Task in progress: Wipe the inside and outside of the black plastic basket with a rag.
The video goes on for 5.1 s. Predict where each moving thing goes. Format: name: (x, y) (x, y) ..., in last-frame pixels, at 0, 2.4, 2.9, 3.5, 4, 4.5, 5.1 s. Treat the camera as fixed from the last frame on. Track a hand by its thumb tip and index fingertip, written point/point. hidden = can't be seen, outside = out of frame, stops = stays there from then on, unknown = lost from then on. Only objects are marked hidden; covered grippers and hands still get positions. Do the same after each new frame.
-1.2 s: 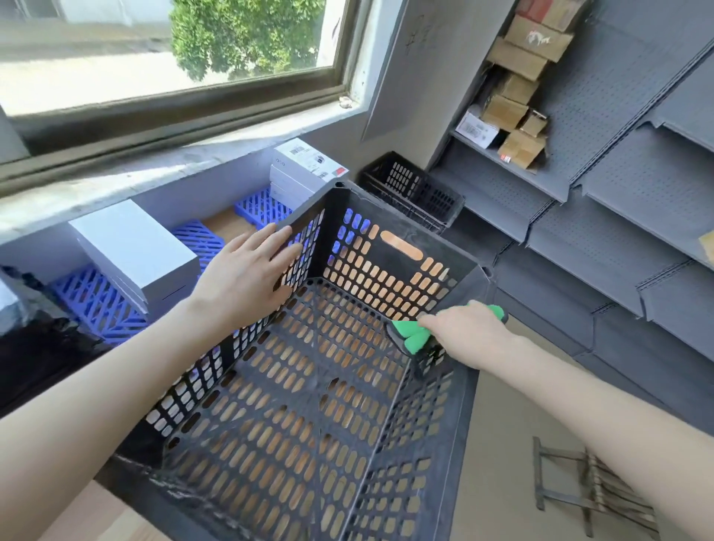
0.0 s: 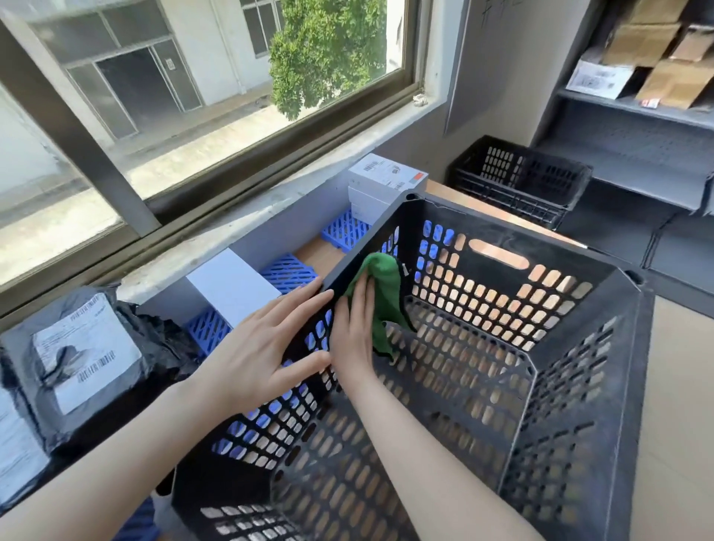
green and grey rag: (384, 292) hidden hidden (375, 355) (359, 351) (346, 382) (332, 380)
black plastic basket: (430, 390) (443, 369) (438, 376) (440, 386) (428, 397) (426, 413) (423, 417)
left hand: (332, 353)/(332, 286) (336, 352)/(336, 283) (332, 353)/(334, 284) (333, 354)/(335, 285) (328, 347)/(335, 286) (322, 340)/(328, 285) (319, 337)/(329, 285)

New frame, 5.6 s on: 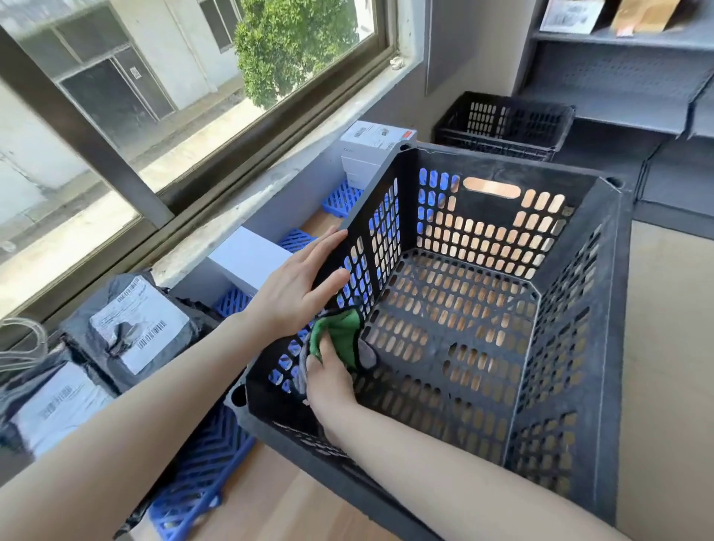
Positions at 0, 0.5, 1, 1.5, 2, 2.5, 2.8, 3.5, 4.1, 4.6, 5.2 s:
green and grey rag: (338, 340) (312, 346) (296, 363) (286, 372) (305, 375) (318, 381) (334, 385) (396, 291) (426, 191) (461, 214) (467, 234)
black plastic basket: (441, 335) (442, 337) (441, 339) (440, 337) (436, 334) (435, 331) (433, 326) (421, 319) (413, 273) (409, 275) (407, 287)
left hand: (345, 269)/(345, 229) (344, 266)/(343, 227) (345, 267)/(344, 226) (345, 268)/(345, 227) (345, 266)/(346, 227) (344, 266)/(345, 227) (345, 266)/(345, 227) (361, 258)/(355, 210) (382, 224)/(372, 186) (380, 223)/(372, 191) (365, 216)/(367, 186)
right hand: (309, 355)/(314, 320) (294, 364)/(282, 331) (288, 390)/(271, 354) (285, 390)/(272, 359) (287, 403)/(270, 381) (291, 407)/(282, 397) (311, 414)/(300, 402) (415, 293)/(372, 265) (437, 193)/(421, 179) (440, 237)/(423, 215) (446, 259)/(426, 251)

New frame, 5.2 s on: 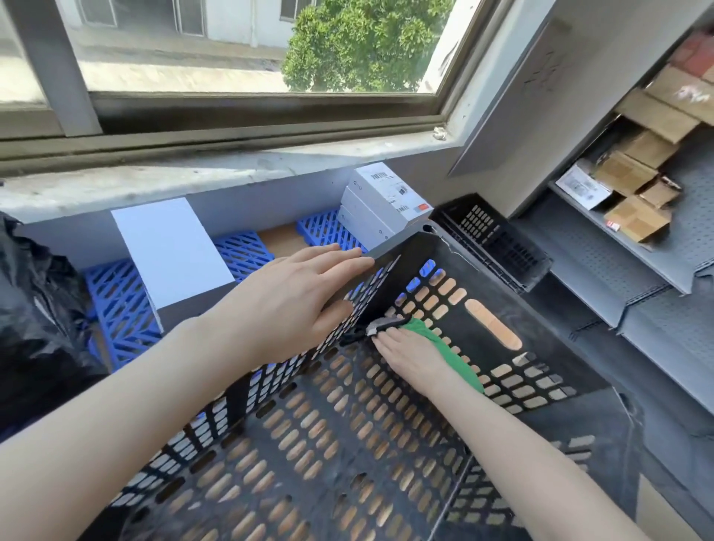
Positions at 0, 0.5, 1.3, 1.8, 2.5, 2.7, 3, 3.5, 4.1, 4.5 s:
green and grey rag: (435, 348) (501, 314) (519, 341) (492, 311) (458, 275) (499, 308) (573, 370) (518, 408) (464, 417) (445, 390)
black plastic basket: (357, 424) (362, 436) (354, 440) (355, 434) (369, 428) (369, 426) (364, 424) (363, 424) (355, 407) (363, 397)
left hand: (352, 299)/(371, 256) (359, 303)/(373, 256) (361, 304)/(376, 257) (360, 305)/(375, 258) (365, 307)/(373, 259) (366, 309)/(373, 259) (363, 312)/(371, 261) (367, 316)/(375, 262) (366, 310)/(373, 258) (367, 306)/(373, 257)
right hand: (400, 362)/(384, 340) (486, 323)/(465, 284) (545, 350)/(524, 324) (525, 328)/(493, 294) (474, 272)/(451, 252) (515, 317)/(493, 288) (587, 387)/(562, 357) (549, 421)/(549, 413) (479, 430)/(472, 417) (436, 387)/(436, 373)

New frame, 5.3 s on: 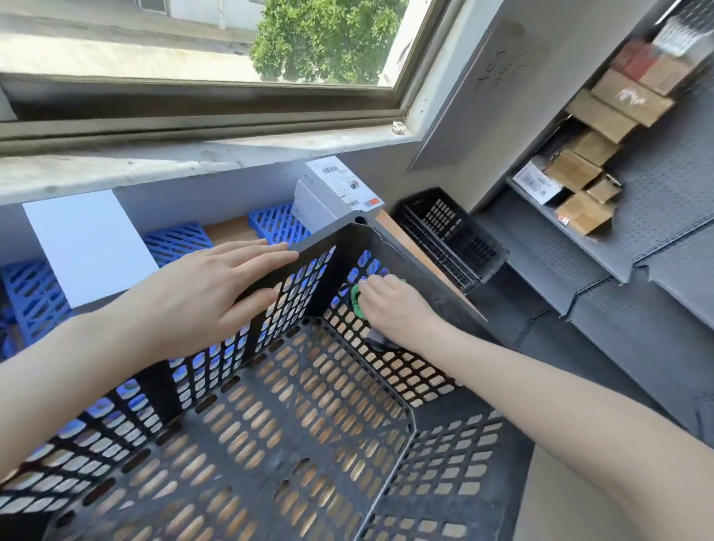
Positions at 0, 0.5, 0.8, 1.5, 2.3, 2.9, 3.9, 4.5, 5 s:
green and grey rag: (370, 315) (420, 325) (403, 330) (362, 336) (314, 332) (327, 343) (337, 363) (376, 439) (342, 440)
black plastic basket: (296, 407) (293, 401) (294, 398) (296, 394) (306, 403) (309, 405) (298, 413) (280, 417) (301, 414)
left hand: (278, 291)/(293, 254) (278, 291)/(296, 252) (278, 290)/(294, 254) (278, 290)/(294, 257) (276, 288)/(292, 253) (279, 288)/(293, 255) (278, 288)/(296, 253) (276, 287)/(289, 255) (273, 288)/(277, 264)
right hand: (379, 299)/(377, 303) (429, 305)/(425, 307) (410, 319)/(409, 320) (373, 346)/(368, 334) (325, 345)/(325, 341) (335, 354)/(317, 327) (341, 363)/(329, 330) (377, 421)/(370, 383) (351, 376)/(360, 326)

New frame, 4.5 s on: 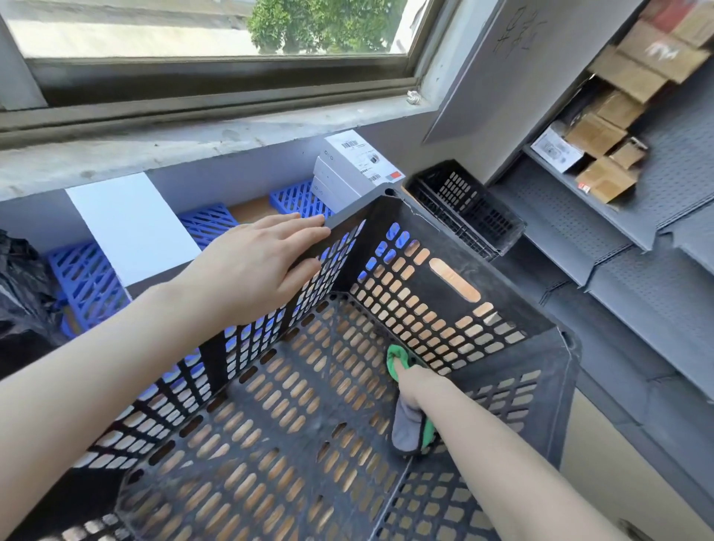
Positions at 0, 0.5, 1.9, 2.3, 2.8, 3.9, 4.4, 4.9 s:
green and grey rag: (407, 404) (386, 400) (597, 379) (554, 327) (516, 239) (497, 276) (447, 234) (483, 265)
black plastic basket: (318, 385) (338, 381) (287, 391) (287, 391) (287, 391) (288, 468) (313, 441) (312, 434)
left hand: (321, 258)/(327, 227) (320, 259)/(318, 236) (504, 406)/(478, 325) (534, 293)/(538, 262) (552, 239)/(534, 205) (547, 298)/(509, 288) (566, 294)/(518, 278) (564, 294)/(526, 283)
right hand: (408, 388)/(399, 353) (392, 342)/(397, 295) (674, 375)/(656, 286) (571, 321)/(555, 233) (533, 214)/(518, 174) (505, 275)/(487, 268) (455, 237)/(441, 227) (488, 272)/(486, 267)

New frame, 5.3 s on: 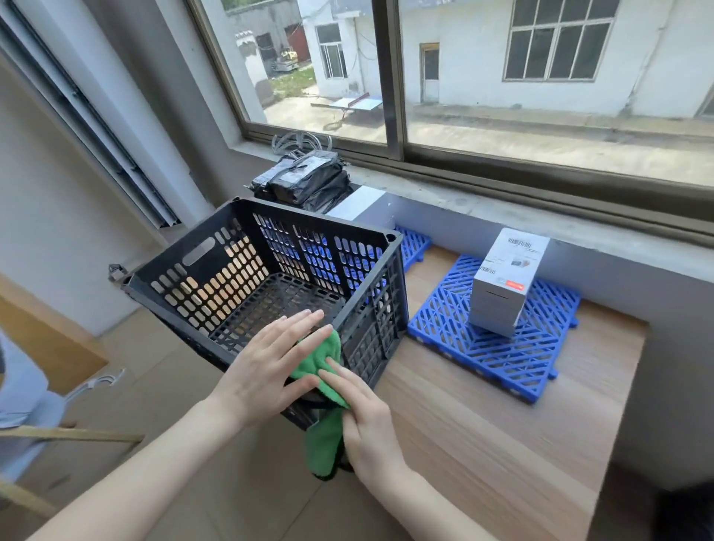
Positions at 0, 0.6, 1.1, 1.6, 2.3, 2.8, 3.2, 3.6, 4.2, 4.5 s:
green and grey rag: (321, 385) (374, 301) (379, 351) (399, 306) (388, 297) (387, 375) (377, 372) (359, 344) (340, 404) (311, 401)
black plastic basket: (273, 301) (266, 311) (265, 309) (266, 312) (261, 312) (262, 315) (261, 315) (263, 305) (273, 288) (273, 286)
left hand: (322, 368)/(327, 324) (344, 320)/(360, 291) (350, 326)/(362, 292) stops
right hand: (349, 412)/(318, 370) (358, 340)/(369, 296) (377, 371)/(376, 349) (387, 337)/(387, 306) (388, 300)/(394, 280) (395, 359)/(393, 349) (391, 351)/(390, 339) (367, 319)/(366, 307) (355, 392)/(356, 371) (325, 382)/(327, 367)

